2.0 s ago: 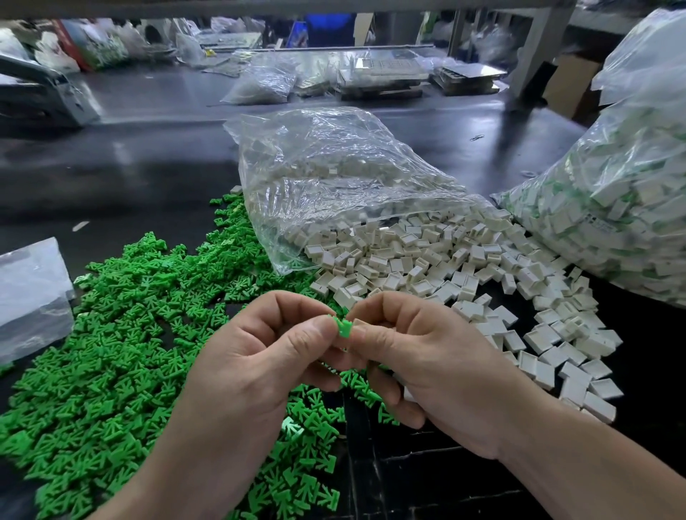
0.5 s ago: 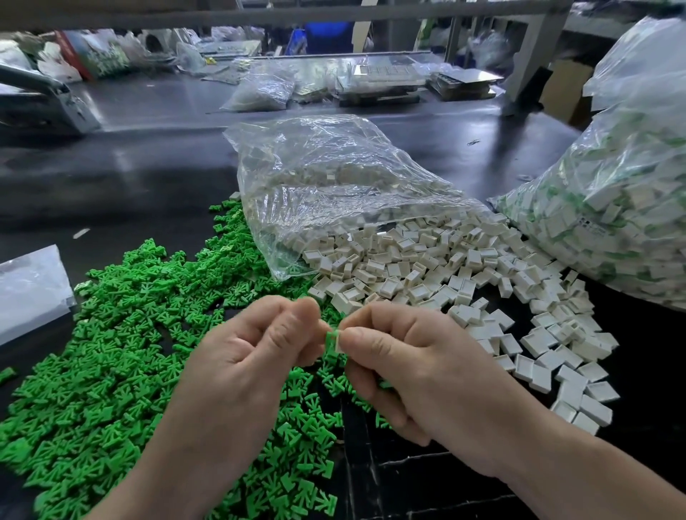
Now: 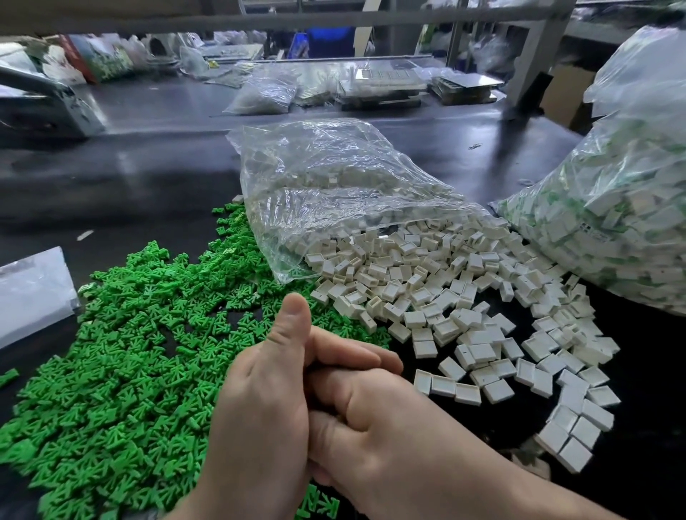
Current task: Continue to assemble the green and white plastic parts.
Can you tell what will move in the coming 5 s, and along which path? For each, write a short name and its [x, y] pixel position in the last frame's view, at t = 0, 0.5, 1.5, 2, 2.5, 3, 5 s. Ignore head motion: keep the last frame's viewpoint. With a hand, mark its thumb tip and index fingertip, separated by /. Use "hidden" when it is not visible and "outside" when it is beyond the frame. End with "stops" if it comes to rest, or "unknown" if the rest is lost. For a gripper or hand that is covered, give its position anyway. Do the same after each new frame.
white plastic housing: hidden hidden hidden [367, 321] [356, 322] [350, 326] hidden
left hand: [292, 294]/[369, 365] [351, 357]/[355, 334] [317, 384]/[312, 365] [325, 351]/[333, 328] [317, 331]/[319, 318] [311, 329]/[314, 318] unknown

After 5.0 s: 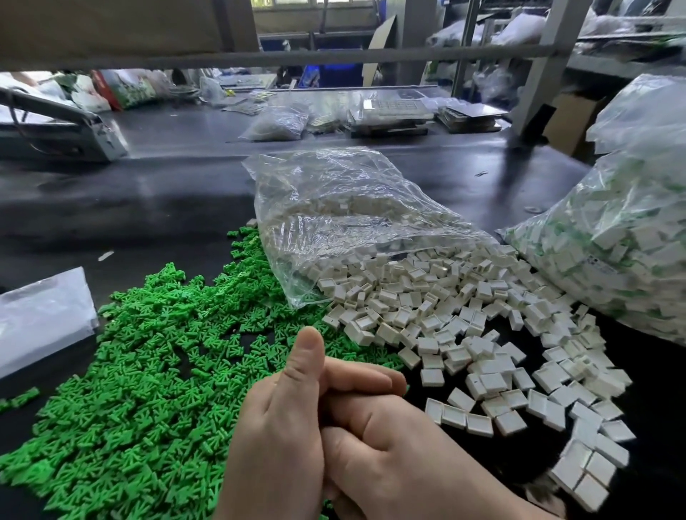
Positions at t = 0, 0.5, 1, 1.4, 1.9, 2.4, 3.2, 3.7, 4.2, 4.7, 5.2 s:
green plastic clip: hidden hidden [351, 363] [355, 368] [469, 319] hidden hidden hidden hidden hidden hidden
white plastic housing: hidden hidden [360, 363] [362, 368] [475, 327] hidden hidden hidden hidden hidden hidden
handful of assembled green and white parts: hidden hidden hidden [402, 404] [482, 360] [468, 374] [451, 390] [437, 392] [440, 388] [435, 397] [421, 415]
green plastic clip: hidden hidden hidden hidden hidden hidden [350, 353] [381, 386] [340, 348] [344, 349] [348, 350]
white plastic housing: hidden hidden hidden hidden hidden hidden [390, 329] [384, 348] [377, 350] [377, 355] [364, 351]

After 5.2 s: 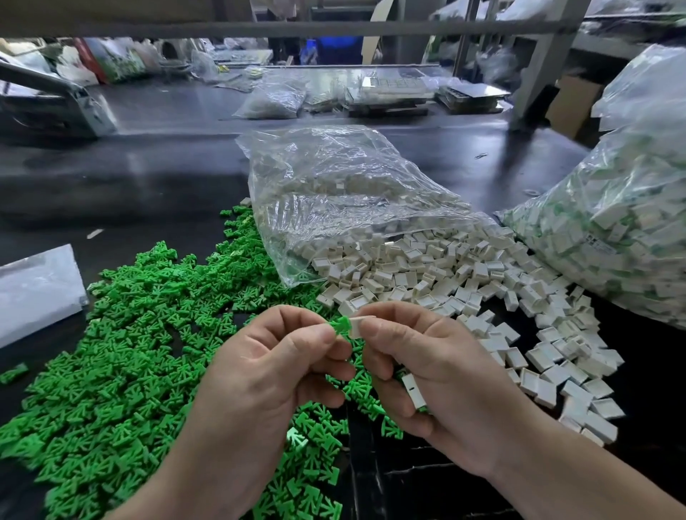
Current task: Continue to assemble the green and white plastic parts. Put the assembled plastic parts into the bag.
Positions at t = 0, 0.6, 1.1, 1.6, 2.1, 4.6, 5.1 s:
handful of assembled green and white parts: [414, 390] [414, 408] [404, 409] [355, 496] [389, 441] hidden hidden
green plastic clip: [341, 326] [341, 347] [342, 334] [328, 351] [311, 372] hidden hidden
white plastic housing: [357, 327] [352, 348] [350, 333] [336, 351] [320, 372] hidden hidden
left hand: [330, 339]/[331, 337] [329, 347]/[341, 361] [346, 352]/[350, 359] [295, 297]/[362, 352] [307, 292]/[364, 321] [331, 347]/[300, 300] [335, 381]/[288, 287]
right hand: [361, 327]/[353, 330] [351, 342]/[354, 370] [348, 337]/[348, 367] [296, 412]/[276, 433] [319, 367]/[332, 393] unknown

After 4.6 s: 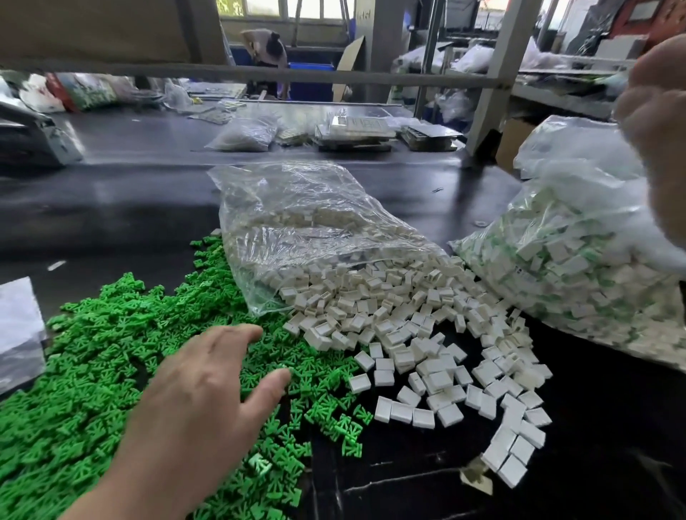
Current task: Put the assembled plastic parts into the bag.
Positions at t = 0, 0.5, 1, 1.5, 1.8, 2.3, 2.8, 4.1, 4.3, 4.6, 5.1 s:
green plastic clip: hidden hidden hidden hidden hidden [292, 344] [301, 350] [293, 362] [292, 359] [290, 356] hidden
white plastic housing: hidden hidden hidden [322, 345] [330, 336] [327, 338] [315, 346] [300, 361] [299, 359] [296, 356] [294, 354]
left hand: [293, 373]/[266, 329] [298, 405]/[255, 317] [285, 379]/[286, 365] [288, 365]/[289, 355] [300, 375]/[304, 329] [297, 369]/[293, 331] [301, 366]/[295, 346] [292, 354]/[316, 344] [291, 355]/[316, 338] [288, 351]/[315, 335] [287, 355]/[311, 331]

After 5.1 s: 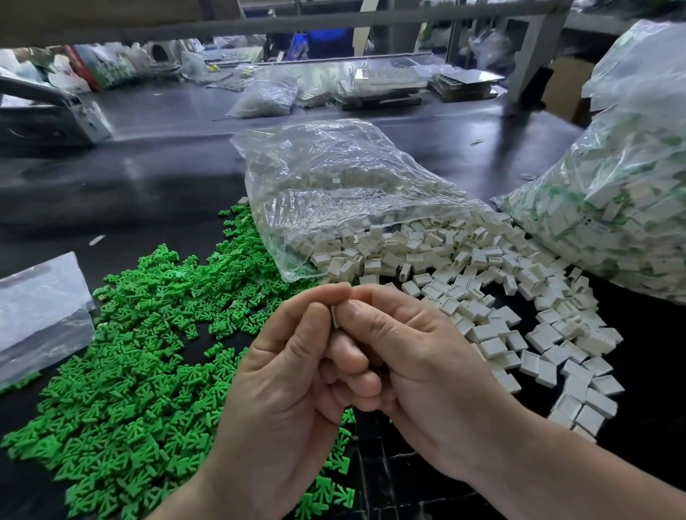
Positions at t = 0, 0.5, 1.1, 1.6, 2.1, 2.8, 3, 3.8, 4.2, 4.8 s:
green plastic clip: hidden hidden [330, 313] [366, 309] hidden hidden hidden hidden hidden hidden
white plastic housing: [334, 316] [335, 315] [335, 313] [375, 309] [387, 316] [402, 326] [406, 328] hidden hidden hidden
white plastic housing: hidden hidden hidden hidden hidden [363, 316] [381, 307] [362, 306] [349, 315] [344, 316]
left hand: [328, 317]/[352, 292] [331, 312]/[353, 308] [329, 306]/[350, 293] [327, 319]/[316, 304] [341, 335]/[333, 321] [294, 332]/[271, 313] [305, 338]/[293, 329] [315, 353]/[311, 356] [327, 316]/[327, 312] [321, 316]/[328, 324]
right hand: [334, 305]/[311, 319] [336, 312]/[310, 330] [333, 307]/[316, 327] [368, 313]/[368, 318] [347, 333]/[361, 332] [359, 322]/[347, 308] [368, 289]/[366, 313] [356, 314]/[354, 321] [351, 313]/[351, 335] [351, 312]/[337, 325]

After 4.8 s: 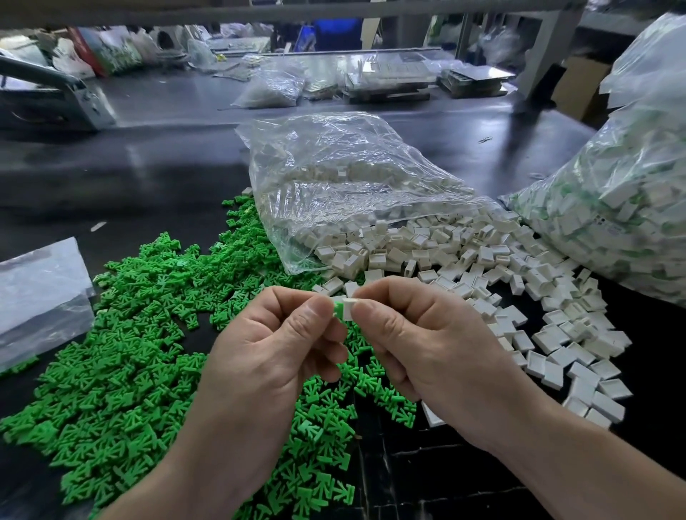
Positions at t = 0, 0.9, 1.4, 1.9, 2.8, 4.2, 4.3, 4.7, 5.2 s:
green plastic clip: [339, 310] [327, 322] [320, 330] hidden hidden [381, 328] [386, 337] hidden hidden
white plastic housing: [349, 310] [349, 314] [328, 330] hidden hidden [395, 328] [397, 333] hidden hidden
green plastic clip: hidden hidden hidden hidden hidden [315, 307] [321, 309] [329, 312] [341, 315]
white plastic housing: hidden hidden hidden hidden hidden [368, 306] [375, 313] [366, 315] [355, 319]
left hand: [326, 308]/[333, 317] [340, 309]/[329, 335] [293, 275]/[331, 303] [293, 273]/[345, 348] [353, 346]/[340, 302] [313, 322]/[326, 294] [319, 326]/[332, 301] [328, 315]/[330, 299] [332, 316]/[335, 305]
right hand: [358, 305]/[342, 319] [355, 311]/[346, 338] [331, 325]/[333, 355] [289, 381]/[273, 378] [361, 314]/[371, 264] [363, 306]/[341, 303] [362, 301]/[344, 309] [359, 320]/[337, 320] [347, 324]/[339, 333]

